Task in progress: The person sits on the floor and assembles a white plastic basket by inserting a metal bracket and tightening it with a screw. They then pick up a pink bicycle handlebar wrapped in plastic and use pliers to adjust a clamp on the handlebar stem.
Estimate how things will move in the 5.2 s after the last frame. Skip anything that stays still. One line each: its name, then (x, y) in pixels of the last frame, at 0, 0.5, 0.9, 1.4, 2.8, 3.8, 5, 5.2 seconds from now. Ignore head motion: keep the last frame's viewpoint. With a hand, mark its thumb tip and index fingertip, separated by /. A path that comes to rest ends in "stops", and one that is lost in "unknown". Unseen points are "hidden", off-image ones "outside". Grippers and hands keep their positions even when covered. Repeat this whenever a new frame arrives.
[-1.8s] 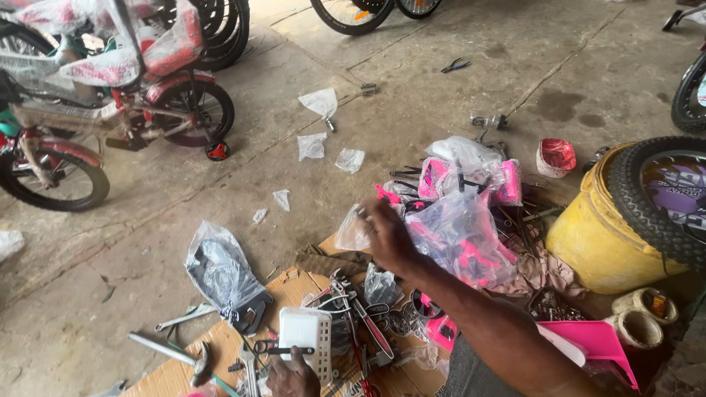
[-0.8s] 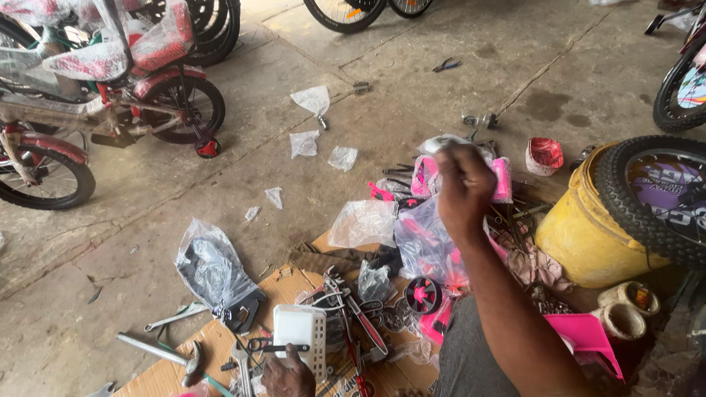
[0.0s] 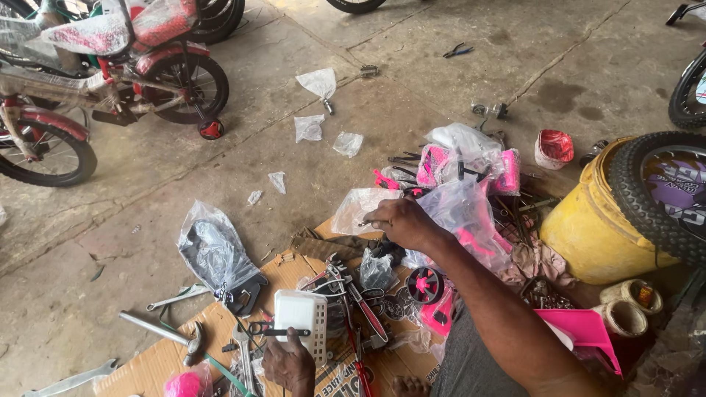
white plastic basket with black bracket: (300, 324) (302, 328) (275, 313) (292, 333) (291, 333) (285, 329) stops
small metal socket wrench: (367, 223) (384, 199) (598, 190) (333, 284) (313, 344) (297, 318) (305, 319) (302, 306)
left hand: (289, 324)/(267, 329) (281, 311)/(273, 310) (269, 303)/(268, 306) (276, 316)/(272, 313) (290, 329)/(288, 322) (277, 315)/(280, 313) (279, 313)/(279, 306) (281, 315)/(280, 306)
right hand: (374, 223)/(366, 217) (387, 206)/(380, 195) (540, 187)/(530, 187) (341, 285)/(331, 282) (303, 343)/(302, 347) (288, 326)/(297, 320) (310, 326)/(304, 320) (307, 313)/(301, 309)

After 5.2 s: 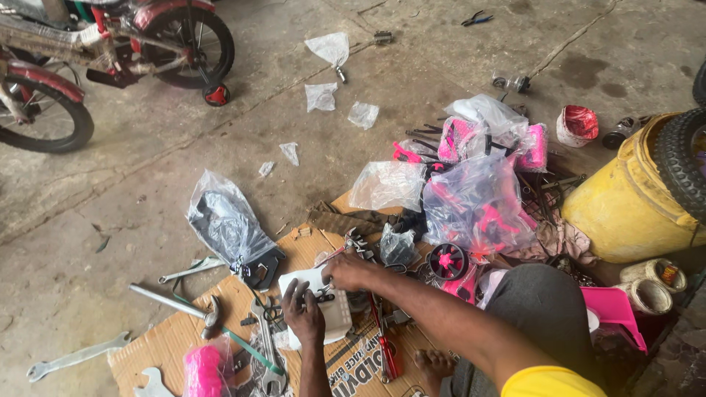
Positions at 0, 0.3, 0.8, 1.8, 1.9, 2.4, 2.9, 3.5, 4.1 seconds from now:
small metal socket wrench: (328, 280) (319, 284) (318, 284) (323, 283) (324, 281) (330, 291) (334, 302) (335, 302) (326, 289)
right hand: (333, 287)/(327, 283) (327, 284)/(320, 288) (325, 282)/(317, 287) (334, 283)/(331, 281) (332, 283)/(334, 279) (328, 295)/(335, 289) (334, 303)/(333, 306) (331, 300)/(331, 304) (336, 289)/(329, 288)

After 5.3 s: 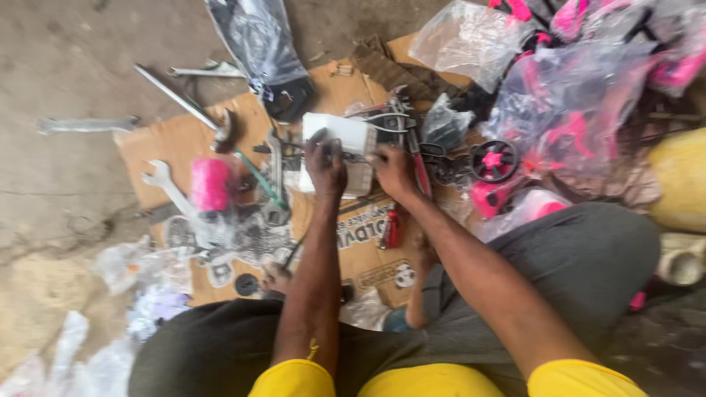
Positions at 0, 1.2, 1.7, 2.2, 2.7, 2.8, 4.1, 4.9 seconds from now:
small metal socket wrench: (370, 158) (358, 161) (360, 150) (364, 153) (374, 159) (375, 158) (365, 153) (355, 145)
left hand: (337, 140)/(335, 140) (333, 139)/(307, 134) (335, 142)/(313, 137) (336, 143)/(314, 138) (339, 142)/(323, 143) (339, 143)/(322, 144) (337, 138)/(325, 130) (336, 137)/(321, 132)
right hand: (363, 155)/(366, 154) (355, 162)/(352, 168) (358, 153)/(362, 152) (360, 154)/(360, 141) (371, 158)/(374, 160) (374, 157)/(378, 152) (361, 152)/(362, 151) (354, 154)/(361, 150)

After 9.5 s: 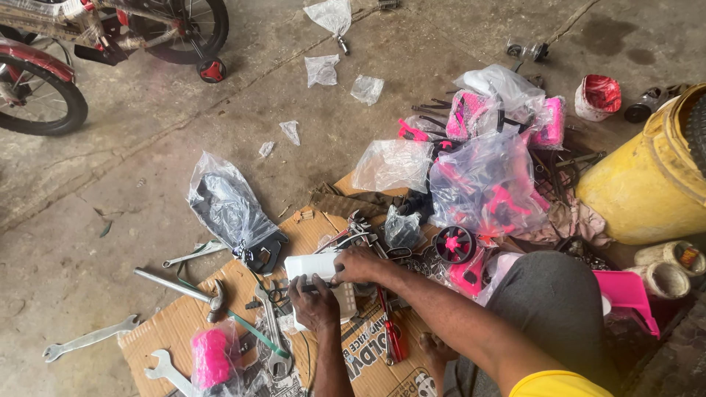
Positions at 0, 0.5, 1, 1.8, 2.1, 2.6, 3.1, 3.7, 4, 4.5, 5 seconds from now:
white plastic basket with black bracket: (320, 287) (321, 286) (321, 285) (322, 287) (321, 287) (322, 286) (322, 289) (322, 286) (323, 289) (321, 288) (365, 224)
small metal socket wrench: (336, 275) (341, 279) (344, 286) (347, 281) (347, 288) (347, 282) (346, 282) (350, 286) (348, 284) (375, 295) hidden
left hand: (315, 276)/(304, 277) (316, 276)/(307, 277) (316, 279)/(309, 280) (318, 278)/(311, 280) (318, 278)/(311, 279) (321, 277)/(315, 279) (320, 278)/(315, 280) (325, 278)/(322, 279) (325, 278)/(322, 279) (323, 278)/(321, 279) (307, 224)/(315, 224)
right hand: (335, 285)/(342, 274) (338, 282)/(344, 275) (338, 287)/(346, 291) (343, 283)/(344, 282) (342, 285)/(343, 289) (337, 281)/(340, 277) (339, 282)/(343, 275) (346, 282)/(350, 282) (342, 280)/(342, 278) (370, 299)/(368, 289) (401, 205)/(385, 204)

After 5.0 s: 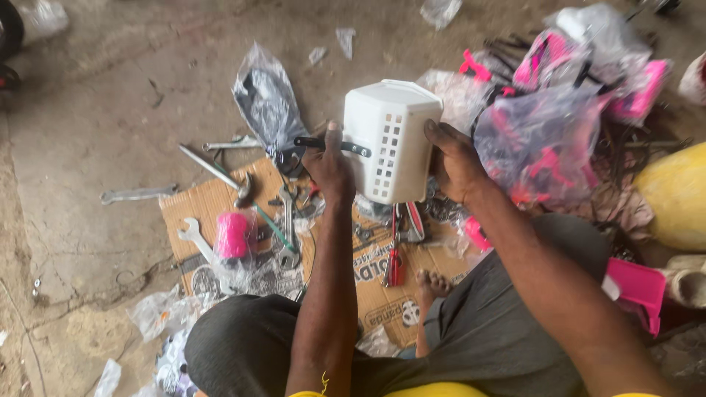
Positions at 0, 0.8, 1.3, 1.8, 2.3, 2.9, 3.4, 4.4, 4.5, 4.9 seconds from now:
white plastic basket with black bracket: (389, 141) (376, 127) (394, 157) (422, 180) (400, 145) (433, 142) (504, 159) (650, 175) stops
left hand: (334, 127)/(341, 130) (316, 132)/(318, 109) (352, 152)/(364, 150) (396, 139)/(413, 143) (368, 162)/(364, 152) (405, 162)/(398, 150) (462, 184)/(453, 153) (368, 172)/(369, 167) (376, 172)/(377, 168) (416, 161)/(414, 157)
right hand: (431, 128)/(415, 127) (397, 222)/(421, 184) (462, 159)/(452, 168) (497, 179)/(487, 187) (563, 149)/(545, 151) (582, 174)/(562, 163) (571, 178)/(560, 170) (559, 122)/(563, 109) (533, 128)/(542, 98) (508, 151)/(503, 135)

